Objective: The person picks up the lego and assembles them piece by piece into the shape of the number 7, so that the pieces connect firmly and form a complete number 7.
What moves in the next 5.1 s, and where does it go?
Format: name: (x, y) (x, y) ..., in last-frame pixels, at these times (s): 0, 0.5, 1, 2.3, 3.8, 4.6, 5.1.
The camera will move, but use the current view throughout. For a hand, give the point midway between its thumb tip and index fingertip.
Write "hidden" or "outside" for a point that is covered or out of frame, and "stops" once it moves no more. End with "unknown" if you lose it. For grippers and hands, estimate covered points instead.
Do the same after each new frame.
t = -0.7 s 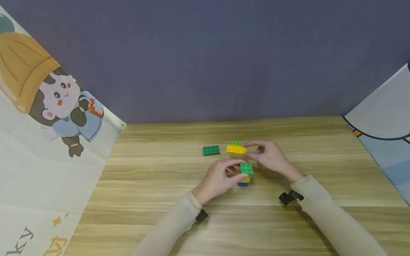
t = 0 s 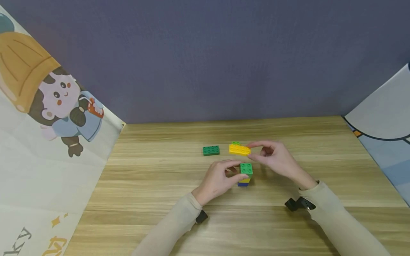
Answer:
long yellow lego brick: (240, 149) (241, 163) (241, 166) (240, 167) (242, 164) stops
left hand: (249, 171) (249, 172) (248, 173) (250, 169) (240, 166) (229, 161) (227, 161)
right hand: (250, 153) (253, 165) (253, 167) (251, 170) (251, 168) stops

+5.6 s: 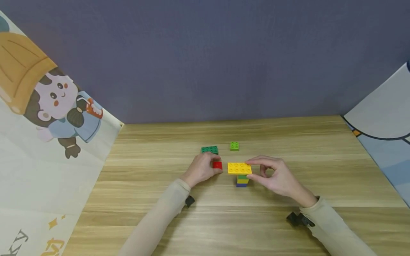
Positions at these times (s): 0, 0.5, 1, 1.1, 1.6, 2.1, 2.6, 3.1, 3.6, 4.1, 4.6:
left hand: (224, 166) (223, 167) (221, 165) (221, 164) (224, 165) (228, 169) (229, 173) (231, 173) stops

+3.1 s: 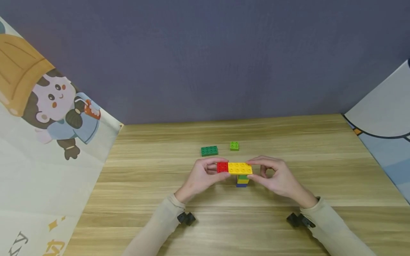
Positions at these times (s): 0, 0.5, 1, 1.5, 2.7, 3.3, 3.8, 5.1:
right hand: (250, 173) (250, 173) (249, 173) (249, 173) (252, 164) (249, 157) (245, 157) (230, 155)

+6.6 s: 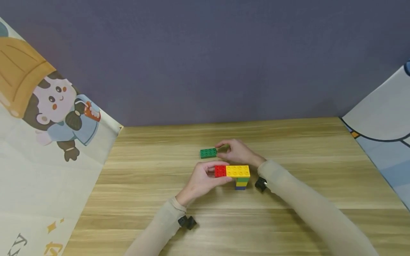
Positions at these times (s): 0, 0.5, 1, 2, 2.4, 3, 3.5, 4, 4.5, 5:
long dark green lego brick: (208, 153) (208, 153) (208, 153) (211, 150) (212, 146) (212, 145) (215, 143) (219, 144) (220, 145) (221, 147)
right hand: (217, 153) (214, 154) (214, 154) (218, 151) (219, 147) (220, 144) (223, 143) (227, 144) (229, 147) (230, 148)

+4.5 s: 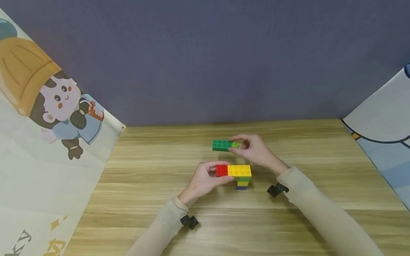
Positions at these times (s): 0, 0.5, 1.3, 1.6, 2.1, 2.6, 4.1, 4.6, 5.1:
long dark green lego brick: (222, 145) (223, 147) (226, 147) (227, 149) (228, 157) (229, 165) stops
left hand: (234, 173) (233, 173) (234, 172) (234, 172) (234, 172) (235, 173) (233, 167) stops
right hand: (231, 147) (232, 148) (236, 149) (237, 152) (240, 159) (240, 166) stops

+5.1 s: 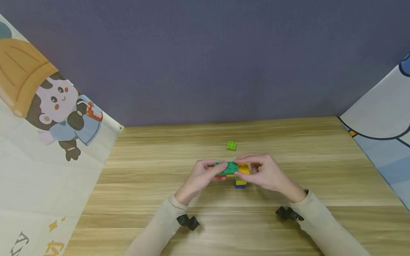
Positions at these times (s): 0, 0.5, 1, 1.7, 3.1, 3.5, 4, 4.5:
left hand: (230, 167) (229, 167) (231, 165) (240, 171) stops
right hand: (238, 171) (240, 171) (244, 173) (243, 173) (243, 149) (240, 143) (235, 145) (234, 145)

